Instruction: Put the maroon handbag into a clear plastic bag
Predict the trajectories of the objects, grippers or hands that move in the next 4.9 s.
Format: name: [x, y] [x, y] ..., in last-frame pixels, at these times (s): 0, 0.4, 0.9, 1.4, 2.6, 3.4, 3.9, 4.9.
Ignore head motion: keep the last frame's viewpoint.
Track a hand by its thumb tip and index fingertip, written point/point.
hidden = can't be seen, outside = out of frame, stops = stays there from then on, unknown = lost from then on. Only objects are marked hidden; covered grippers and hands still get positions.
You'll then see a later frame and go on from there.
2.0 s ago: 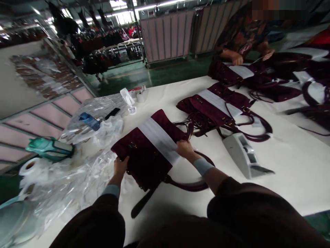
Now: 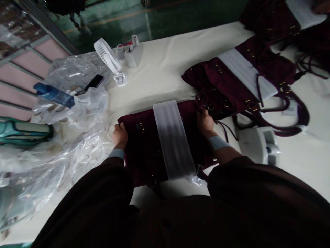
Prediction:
maroon handbag with white foam band: [165, 143] [168, 139] [169, 136] [169, 144] [165, 151] [168, 165] [165, 148] [167, 138]
left hand: [122, 124]/[120, 126] [176, 140]/[177, 129] [193, 143]/[196, 133] [198, 173]/[203, 164] [192, 192]/[190, 192] [200, 181]/[203, 183] [184, 181]/[185, 170] [180, 158]/[173, 143]
right hand: [200, 114]/[203, 110] [210, 148]/[214, 140] [216, 148]/[214, 144] [210, 195]/[205, 180] [215, 196]/[211, 189] [210, 203]/[199, 185] [196, 138]/[195, 138] [173, 139]/[173, 128]

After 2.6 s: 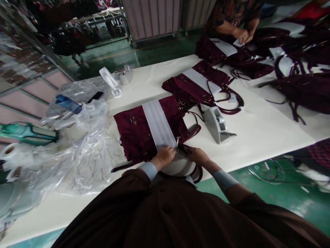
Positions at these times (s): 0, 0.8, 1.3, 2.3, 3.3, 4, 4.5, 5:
maroon handbag with white foam band: [152, 129] [151, 127] [152, 127] [153, 122] stops
clear plastic bag: [82, 162] [82, 162] [82, 162] [82, 162] [91, 161] [80, 162] [78, 164] [78, 164]
left hand: [173, 154]/[173, 156] [174, 139]/[177, 141] [167, 148]/[167, 139] [163, 133]/[157, 125] [100, 186]/[100, 184] [34, 201]/[38, 198] [40, 201]/[45, 199] [78, 171]/[68, 166]
right hand: [190, 155]/[188, 153] [175, 138]/[170, 134] [172, 119]/[172, 120] [158, 123]/[157, 117] unknown

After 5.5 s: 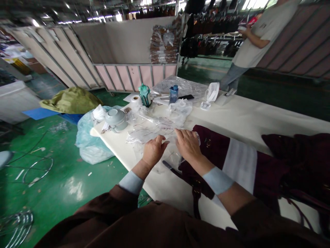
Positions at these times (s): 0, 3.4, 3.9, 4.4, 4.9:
maroon handbag with white foam band: [236, 169] [225, 169] [234, 172] [231, 174] [231, 174]
clear plastic bag: [160, 138] [241, 129] [242, 128] [239, 128] [246, 132]
left hand: [166, 143]/[163, 140] [203, 126]/[200, 128] [202, 123]/[199, 125] [203, 127]/[200, 128] [202, 128]/[199, 127]

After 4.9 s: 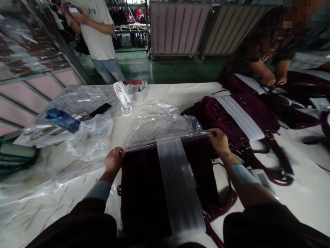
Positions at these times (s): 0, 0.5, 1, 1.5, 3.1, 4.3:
clear plastic bag: [164, 127] [162, 139] [170, 150] [171, 157] [164, 162] [178, 173]
left hand: [124, 150]/[122, 150] [118, 172]/[120, 174] [121, 199]/[121, 199] [120, 205]/[123, 198] [110, 201]/[111, 196] outside
right hand: [208, 134]/[208, 132] [208, 160]/[207, 158] [212, 170]/[210, 166] [218, 184]/[214, 181] [216, 195]/[214, 194] [219, 212]/[215, 210]

